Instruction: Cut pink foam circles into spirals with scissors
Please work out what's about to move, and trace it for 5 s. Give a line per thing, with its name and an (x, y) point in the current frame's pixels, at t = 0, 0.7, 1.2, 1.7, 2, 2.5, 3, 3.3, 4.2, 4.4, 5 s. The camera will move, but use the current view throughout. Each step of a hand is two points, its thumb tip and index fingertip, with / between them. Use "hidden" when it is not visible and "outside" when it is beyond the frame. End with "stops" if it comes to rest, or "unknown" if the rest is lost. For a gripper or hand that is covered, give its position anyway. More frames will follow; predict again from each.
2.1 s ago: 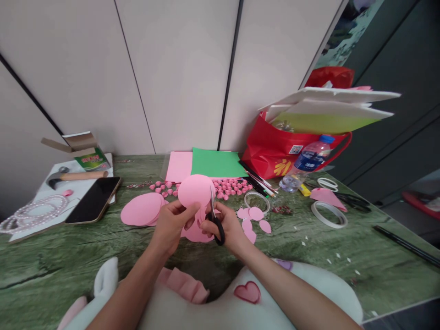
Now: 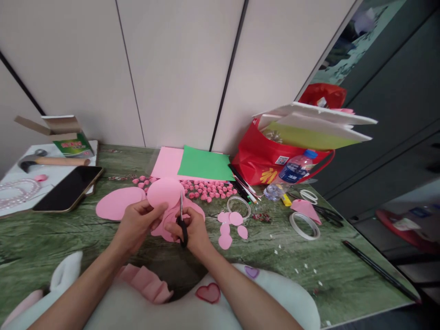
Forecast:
pink foam circle: (165, 195) (163, 196) (165, 198) (171, 193) (172, 195) (174, 194) (175, 193) (175, 190) (173, 195) (173, 195) (167, 198)
left hand: (169, 205)/(160, 217) (167, 206)/(162, 216) (167, 210)/(161, 215) (174, 206)/(172, 212) (176, 207)/(175, 213) (178, 206)/(176, 214) (178, 205)/(175, 212) (176, 202)/(174, 208) (179, 208)/(175, 217) (178, 209)/(174, 219) (176, 210)/(169, 222)
right hand: (164, 230)/(177, 218) (162, 231)/(174, 221) (165, 234)/(178, 216) (169, 231)/(178, 216) (173, 228)/(180, 214) (173, 227)/(181, 218) (173, 227)/(183, 221) (174, 224)/(183, 220) (171, 229)/(181, 217) (171, 231)/(181, 220) (167, 237)/(177, 225)

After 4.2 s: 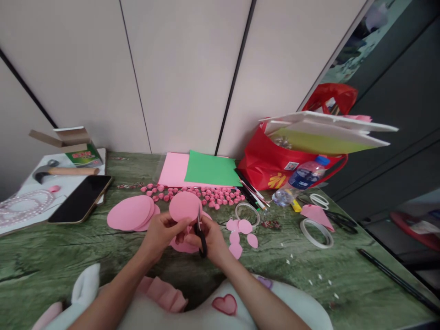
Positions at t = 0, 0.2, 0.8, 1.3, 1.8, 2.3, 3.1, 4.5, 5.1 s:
right hand: (184, 242)/(193, 229) (185, 244)/(193, 231) (181, 251)/(190, 237) (181, 252)/(193, 233) (181, 252)/(192, 235) (181, 250)/(190, 236) (180, 252)/(192, 231) (181, 250)/(192, 231) (183, 248)/(193, 234)

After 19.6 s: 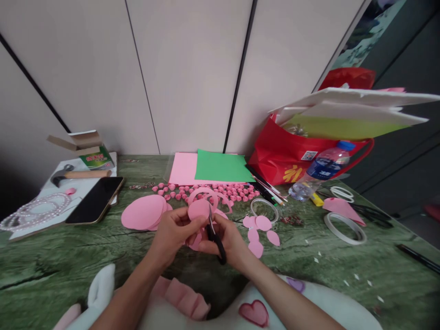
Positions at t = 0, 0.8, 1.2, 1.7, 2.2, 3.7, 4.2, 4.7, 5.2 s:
left hand: (206, 218)/(201, 225) (202, 217)/(198, 221) (199, 213)/(194, 218) (204, 214)/(200, 226) (209, 219)/(202, 235) (201, 214)/(197, 227) (192, 207)/(192, 217) (204, 218)/(198, 238) (203, 221)/(196, 239)
right hand: (198, 253)/(204, 230) (200, 252)/(207, 234) (199, 250)/(206, 236) (198, 251)/(204, 239) (201, 255)/(202, 230) (200, 252)/(207, 236) (199, 253)/(205, 239) (199, 258)/(202, 237) (200, 258)/(200, 238)

